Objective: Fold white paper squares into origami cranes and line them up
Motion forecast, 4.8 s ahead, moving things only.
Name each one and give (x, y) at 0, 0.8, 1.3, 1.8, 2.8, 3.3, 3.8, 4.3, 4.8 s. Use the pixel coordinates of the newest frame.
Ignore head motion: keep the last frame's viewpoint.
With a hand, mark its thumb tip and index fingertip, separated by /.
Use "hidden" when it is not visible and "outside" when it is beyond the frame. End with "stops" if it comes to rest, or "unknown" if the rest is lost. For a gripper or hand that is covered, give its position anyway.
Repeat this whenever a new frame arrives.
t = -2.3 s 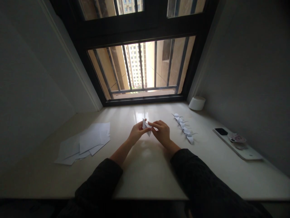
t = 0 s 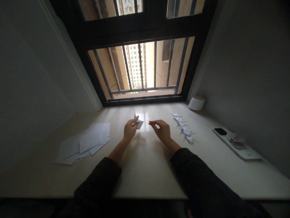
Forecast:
partly folded white paper crane: (138, 123) (145, 124) (146, 125) stops
left hand: (140, 122)/(138, 117) (146, 127)/(145, 119) (147, 128)/(147, 120) (148, 129)/(148, 120) (146, 126)/(145, 117) (147, 128)/(146, 118) (147, 127)/(145, 118) (146, 125)/(145, 121) (148, 126)/(147, 122)
right hand: (150, 124)/(149, 122) (147, 127)/(147, 122) (148, 126)/(148, 122) (149, 125)/(149, 122) (148, 128)/(146, 123) (147, 129)/(144, 126) (149, 127)/(148, 125) (148, 127)/(148, 124) (150, 125)/(149, 123)

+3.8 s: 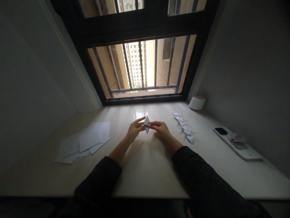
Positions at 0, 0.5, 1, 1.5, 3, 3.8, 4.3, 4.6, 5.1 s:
left hand: (147, 126)/(145, 117) (146, 124)/(145, 120) (148, 126)/(147, 122) (147, 125)/(147, 124) (146, 124)/(147, 125) (141, 120)/(143, 121) (139, 119)/(142, 121) (144, 122)/(146, 124) (146, 124)/(146, 124)
right hand: (149, 126)/(148, 124) (148, 126)/(148, 123) (150, 124)/(149, 122) (149, 124)/(150, 121) (147, 126)/(149, 132) (144, 129)/(147, 132) (144, 130)/(147, 134) (148, 124)/(150, 129) (148, 125)/(148, 129)

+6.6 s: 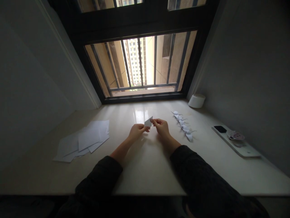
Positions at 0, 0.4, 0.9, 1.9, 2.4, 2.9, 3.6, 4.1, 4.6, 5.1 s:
left hand: (150, 127)/(149, 130) (146, 124)/(145, 123) (145, 124)/(144, 121) (146, 124)/(146, 121) (147, 124)/(147, 121) (145, 123)/(144, 121) stops
right hand: (151, 120)/(151, 122) (153, 118)/(155, 117) (147, 128)/(146, 122) (148, 123)/(147, 119) (149, 122)/(149, 122) (148, 122)/(148, 120) (149, 122)/(149, 119) stops

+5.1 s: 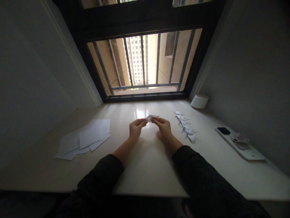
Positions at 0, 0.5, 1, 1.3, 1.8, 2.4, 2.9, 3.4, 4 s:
partly folded white paper crane: (150, 119) (149, 119) (148, 119) (149, 120) (150, 120) (151, 120) (150, 121) (151, 120) (147, 125)
left hand: (147, 121)/(146, 120) (149, 123)/(144, 119) (148, 122)/(145, 119) (148, 122)/(146, 119) (148, 122)/(145, 118) (148, 122)/(146, 117) (149, 123)/(149, 126) (150, 123)/(151, 124) (147, 122)/(147, 123)
right hand: (152, 120)/(152, 118) (151, 121)/(152, 118) (151, 121)/(151, 118) (152, 121)/(152, 118) (152, 121)/(152, 118) (153, 119)/(160, 121) (150, 121)/(155, 118) (153, 119)/(158, 119) (149, 122)/(150, 121)

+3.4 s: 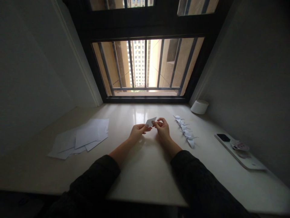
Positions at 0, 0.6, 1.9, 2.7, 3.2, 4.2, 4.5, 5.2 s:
partly folded white paper crane: (151, 122) (147, 127) (145, 123) (147, 122) (145, 122) stops
left hand: (149, 125)/(151, 126) (146, 124)/(146, 125) (146, 125)/(146, 121) (146, 124)/(147, 122) (145, 123)/(145, 122) (142, 121)/(141, 121) stops
right hand: (153, 121)/(158, 121) (149, 124)/(149, 123) stops

